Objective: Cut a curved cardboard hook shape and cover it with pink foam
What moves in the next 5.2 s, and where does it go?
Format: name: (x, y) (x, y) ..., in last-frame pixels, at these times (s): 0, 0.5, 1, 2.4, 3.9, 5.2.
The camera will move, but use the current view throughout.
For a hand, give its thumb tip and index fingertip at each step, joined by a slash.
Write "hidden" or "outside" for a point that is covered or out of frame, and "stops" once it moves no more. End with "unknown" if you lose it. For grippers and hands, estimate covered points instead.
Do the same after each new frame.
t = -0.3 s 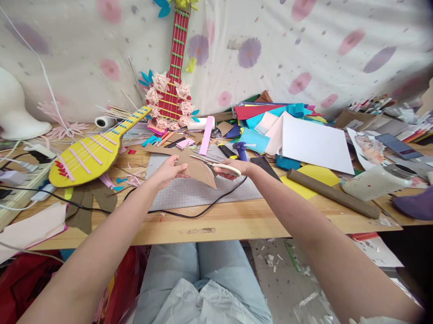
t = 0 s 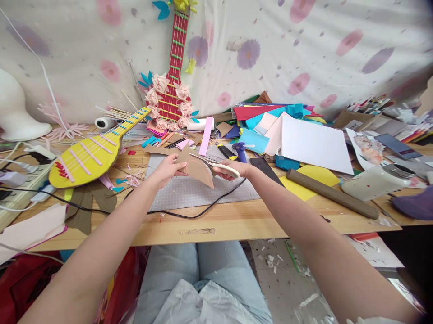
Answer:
white-handled scissors: (216, 166) (211, 165) (213, 167) (212, 166) (212, 164) (209, 158)
brown cardboard piece: (195, 167) (191, 156) (193, 161) (187, 164) (187, 165) (179, 151)
left hand: (189, 162)/(186, 159) (193, 157)/(190, 158) (195, 163)/(193, 162) (192, 163)/(187, 162) (192, 165)/(188, 166) (183, 150)/(182, 152)
right hand: (212, 169)/(222, 176) (209, 162)/(208, 177) (210, 168)/(211, 180) (208, 169)/(217, 175) (205, 165)/(216, 174) (205, 158)/(211, 171)

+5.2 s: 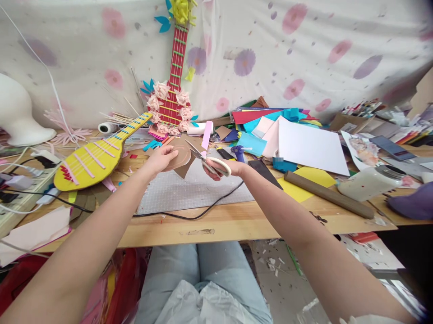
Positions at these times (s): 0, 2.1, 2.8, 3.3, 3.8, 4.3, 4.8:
white-handled scissors: (208, 161) (217, 169) (215, 174) (213, 174) (213, 174) (213, 176) (207, 159)
brown cardboard piece: (180, 155) (190, 168) (188, 172) (188, 173) stops
left hand: (183, 153)/(182, 155) (197, 166)/(195, 168) (195, 171)/(192, 173) (196, 173)/(194, 173) (195, 174)/(193, 175) (189, 175)/(188, 176) (190, 175)/(193, 174)
right hand: (204, 160)/(210, 174) (213, 171)/(221, 180) (211, 176)/(218, 184) (207, 176)/(216, 185) (207, 177)/(216, 184) (209, 179)/(220, 184) (198, 170)/(202, 171)

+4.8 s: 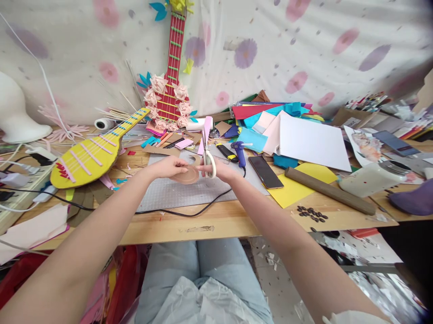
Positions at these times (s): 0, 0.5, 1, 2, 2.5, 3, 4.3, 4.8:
white-handled scissors: (206, 156) (205, 157) (206, 162) (207, 173) (207, 172) (207, 172) (209, 173) (210, 174)
brown cardboard piece: (186, 173) (182, 162) (180, 165) (181, 168) stops
left hand: (188, 172)/(192, 171) (190, 164)/(188, 161) (186, 171)/(185, 165) stops

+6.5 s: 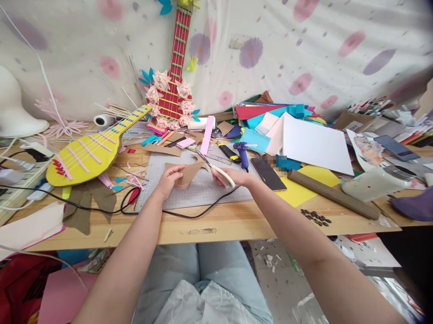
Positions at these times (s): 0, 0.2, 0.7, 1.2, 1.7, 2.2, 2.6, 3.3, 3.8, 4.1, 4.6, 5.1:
white-handled scissors: (214, 168) (217, 169) (216, 157) (205, 168) (200, 170) stops
brown cardboard piece: (188, 174) (190, 174) (186, 157) (168, 161) (170, 161) (168, 162) (169, 163) (169, 164) (171, 164) (173, 163) stops
left hand: (184, 174)/(188, 168) (183, 174)/(189, 166) (180, 164)/(183, 159) (175, 160)/(178, 160) (178, 161)/(180, 160) (180, 163)/(181, 161) (180, 163)/(182, 161) (180, 164)/(182, 163) (180, 165)/(182, 162) (184, 166)/(186, 164) stops
right hand: (210, 171)/(218, 180) (213, 172)/(221, 181) (199, 163)/(208, 163) (199, 173)/(208, 179) (193, 173)/(205, 185) (191, 172)/(203, 184) (193, 172)/(205, 183) (195, 176)/(207, 181) stops

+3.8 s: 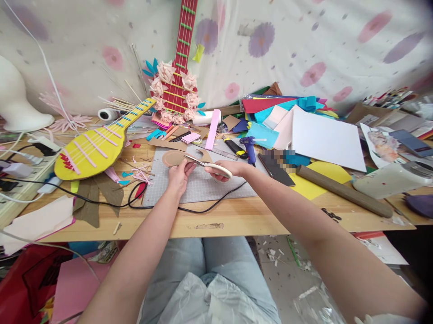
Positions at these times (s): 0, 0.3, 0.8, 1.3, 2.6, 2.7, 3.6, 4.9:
brown cardboard piece: (177, 158) (179, 158) (180, 158) (181, 157) (183, 158) (183, 158) (187, 158) (190, 157)
left hand: (187, 159)/(188, 157) (190, 160)/(192, 158) (191, 160)/(193, 158) (191, 160)/(193, 158) (192, 160)/(192, 158) (192, 160)/(193, 158) (196, 161)/(198, 159) (198, 160)/(197, 159)
right hand: (203, 172)/(215, 176) (202, 170)/(215, 177) (201, 168)/(212, 176) (202, 171)/(213, 175) (205, 169)/(215, 175) (205, 169)/(216, 175) (205, 166)/(215, 176) (207, 163)/(217, 175)

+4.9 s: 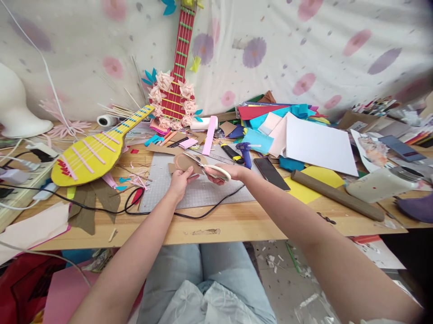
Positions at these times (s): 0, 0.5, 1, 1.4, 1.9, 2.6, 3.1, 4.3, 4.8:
white-handled scissors: (208, 167) (210, 166) (212, 166) (212, 166) (212, 166) (214, 166) (213, 166) (214, 162) (217, 163)
brown cardboard piece: (187, 163) (190, 164) (192, 164) (192, 165) (194, 166) (195, 167) stops
left hand: (195, 166)/(194, 164) (199, 168)/(200, 166) (200, 168)/(201, 168) (200, 169)/(202, 169) (202, 169)/(204, 169) (203, 171)/(206, 172) (204, 171)/(206, 174) (202, 172)/(204, 176) (202, 176)/(201, 182)
right hand: (203, 169)/(214, 180) (204, 169)/(215, 179) (206, 169)/(217, 178) (206, 170)/(218, 178) (206, 167)/(216, 177) (208, 167)/(219, 178) (207, 165)/(215, 179) (211, 162)/(216, 173) (213, 164)/(223, 174)

